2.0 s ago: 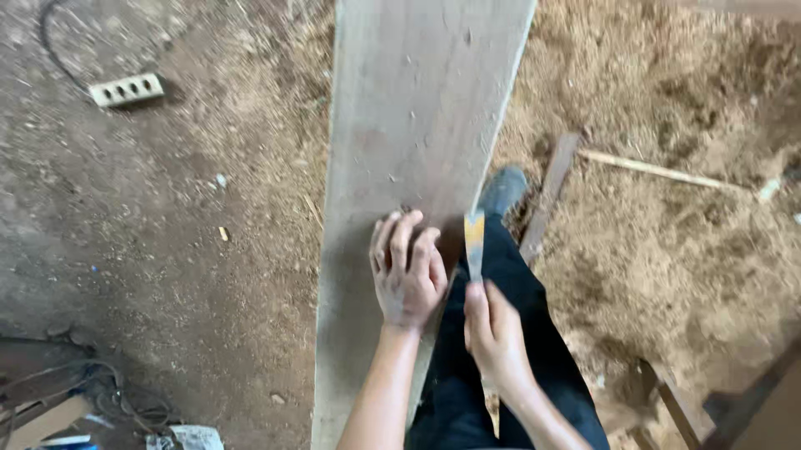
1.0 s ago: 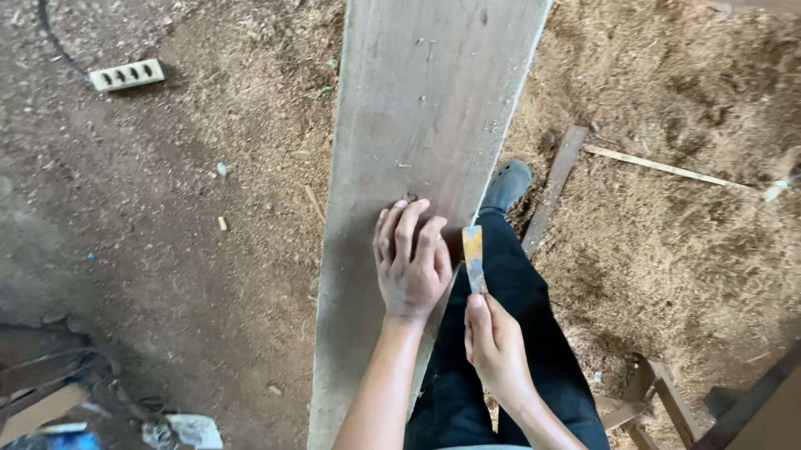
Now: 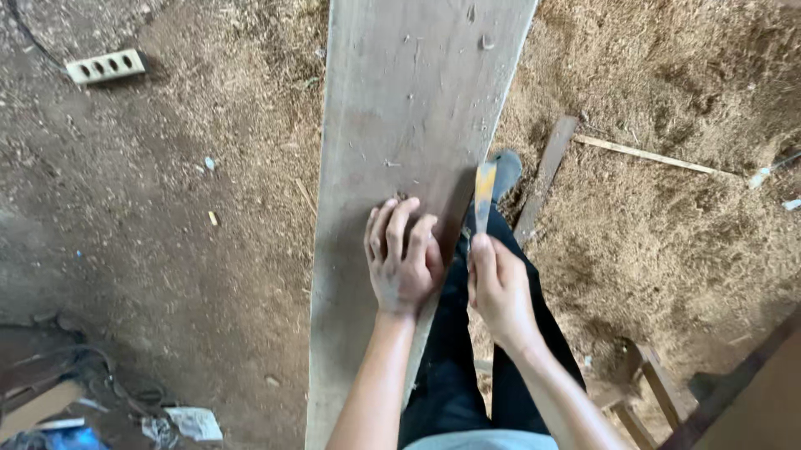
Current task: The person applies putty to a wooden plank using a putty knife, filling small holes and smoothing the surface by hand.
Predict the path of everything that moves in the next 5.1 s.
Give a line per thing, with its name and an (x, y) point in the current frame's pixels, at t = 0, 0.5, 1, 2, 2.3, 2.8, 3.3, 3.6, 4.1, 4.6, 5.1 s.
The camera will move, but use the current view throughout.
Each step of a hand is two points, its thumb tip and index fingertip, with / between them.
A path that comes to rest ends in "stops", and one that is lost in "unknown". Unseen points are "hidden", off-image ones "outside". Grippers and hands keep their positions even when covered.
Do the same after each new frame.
putty knife with yellow-stained blade and dark handle: (481, 224) (468, 232) (495, 190) (491, 191) (479, 217) (490, 229) (495, 198) (510, 206) (561, 187) (660, 167) (587, 178)
left hand: (428, 236)/(431, 222) (422, 225)/(426, 211) (449, 160)/(447, 142) (442, 146)/(445, 126) (444, 152)/(446, 130) (443, 153)/(445, 128) (449, 151)/(449, 128) (446, 149)/(446, 125) (498, 152)/(463, 92) (561, 142)/(570, 71) (526, 139)/(542, 75)
right hand: (474, 258)/(467, 289) (481, 239)/(474, 272) (493, 213)/(484, 250) (496, 213)/(491, 248) (483, 236)/(479, 269) (487, 232)/(481, 267) (497, 221)/(490, 258) (509, 225)/(512, 217) (587, 231)/(595, 190) (653, 215)/(664, 171) (604, 224)/(600, 180)

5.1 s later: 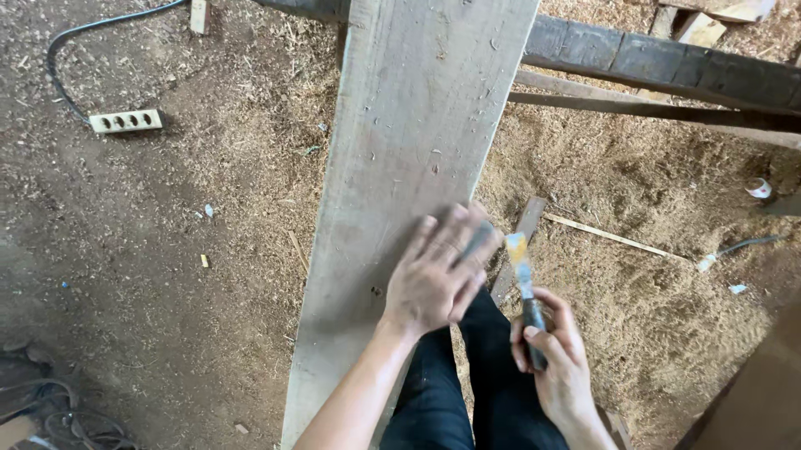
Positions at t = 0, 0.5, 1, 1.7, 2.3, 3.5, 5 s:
putty knife with yellow-stained blade and dark handle: (527, 292) (496, 301) (454, 279) (452, 319) (449, 302) (457, 292) (456, 290)
left hand: (475, 265)/(485, 224) (428, 245)/(427, 221) (412, 236)/(416, 215) (411, 233)/(414, 210) (412, 227)/(417, 205) (417, 231)/(422, 206) (419, 231)/(426, 203)
right hand: (538, 334)/(538, 294) (495, 319)/(480, 315) (446, 309)/(453, 323) (439, 325)/(443, 333) (442, 302)/(445, 310) (452, 296)/(452, 317) (452, 286)/(454, 308)

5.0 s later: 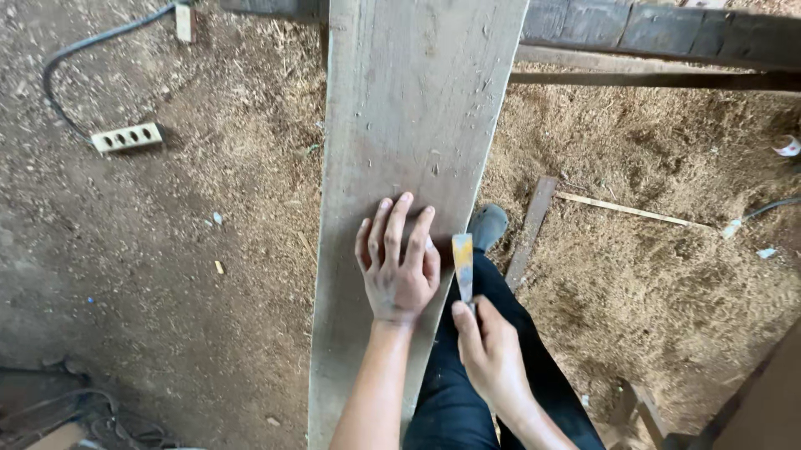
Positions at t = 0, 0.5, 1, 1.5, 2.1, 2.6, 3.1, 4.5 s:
putty knife with yellow-stained blade and dark handle: (466, 294) (462, 297) (470, 312) (464, 304) (458, 316) (461, 308) (451, 345) (451, 349)
left hand: (422, 238)/(427, 209) (425, 238)/(428, 209) (424, 242)/(429, 215) (427, 271)/(430, 243) (428, 303)/(427, 274) (413, 328)/(415, 305) (413, 330)/(415, 306) (408, 355)/(410, 334)
right hand: (461, 291)/(464, 312) (461, 302)/(460, 325) (463, 324)/(464, 348) (457, 320)/(463, 342) (453, 327)/(458, 349) (453, 333)/(455, 355) (447, 352)/(450, 376) (442, 367)/(445, 389)

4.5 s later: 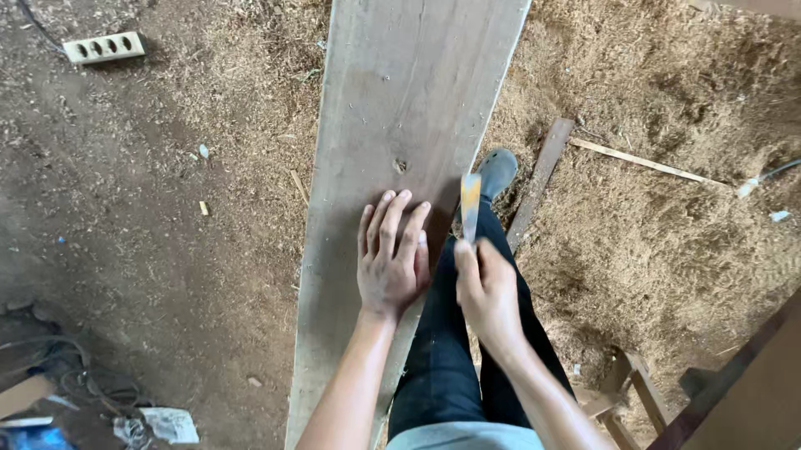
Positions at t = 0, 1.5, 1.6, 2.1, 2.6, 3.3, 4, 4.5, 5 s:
putty knife with yellow-stained blade and dark handle: (469, 233) (455, 275) (466, 254) (443, 290) (451, 291) (445, 286) (442, 288) (444, 312) (435, 313)
left hand: (419, 237)/(424, 210) (417, 231)/(423, 198) (418, 233)/(424, 201) (416, 229)/(425, 195) (414, 240)/(415, 220) (409, 280)/(412, 253) (405, 277)/(409, 249) stops
right hand: (459, 251)/(460, 280) (451, 274)/(450, 281) (454, 270)/(457, 296) (438, 282)/(449, 293) (440, 296)/(442, 299) (439, 301)/(442, 317) (436, 305)/(434, 327) (436, 313)/(431, 331) (429, 317)/(434, 335)

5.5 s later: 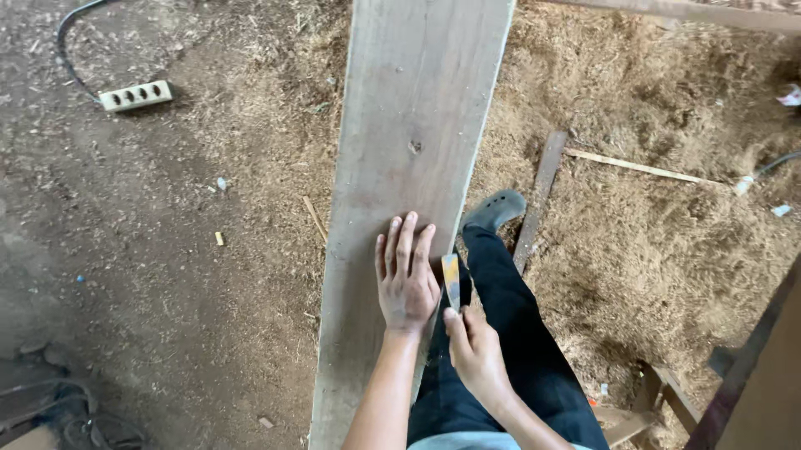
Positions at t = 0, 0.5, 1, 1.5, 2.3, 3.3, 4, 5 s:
putty knife with yellow-stained blade and dark handle: (454, 304) (463, 267) (449, 305) (459, 283) (453, 321) (451, 312) (447, 321) (455, 306)
left hand: (421, 252)/(427, 222) (428, 255)/(428, 226) (423, 253)/(427, 223) (427, 252)/(430, 224) (425, 298)/(422, 265) (421, 291)/(417, 258) stops
right hand: (451, 294)/(452, 315) (456, 292)/(454, 314) (446, 303)/(450, 328) (453, 297)/(453, 320) (451, 341)/(449, 356) (448, 326)/(453, 326) (444, 319)/(446, 323) (448, 299)/(453, 307)

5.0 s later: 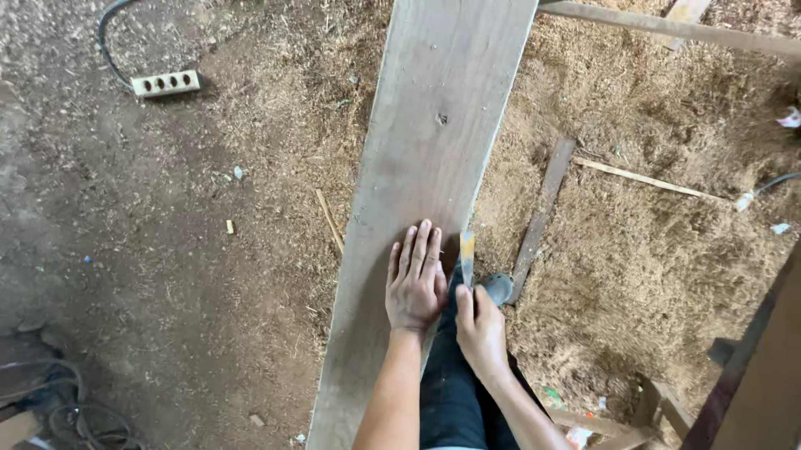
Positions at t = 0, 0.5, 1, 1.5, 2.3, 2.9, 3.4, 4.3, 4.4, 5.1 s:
putty knife with yellow-stained blade and dark handle: (467, 279) (483, 219) (464, 280) (472, 254) (517, 275) (559, 258) (475, 268) (478, 229) (480, 239) (510, 219)
left hand: (435, 263)/(434, 229) (436, 267)/(432, 235) (435, 265)/(435, 230) (441, 250)/(437, 229) (484, 261)/(477, 221) (487, 259)/(479, 222) (450, 223)/(450, 200) (447, 217)/(447, 197) (447, 216)/(447, 196) (478, 221)/(463, 183)
right hand: (461, 271)/(464, 281) (473, 251)/(468, 266) (463, 275)/(468, 288) (461, 277)/(466, 279) (513, 281)/(498, 295) (558, 265)/(542, 274) (476, 274)/(474, 289) (475, 239)/(478, 255) (473, 241)/(476, 254) (503, 222)/(496, 243)

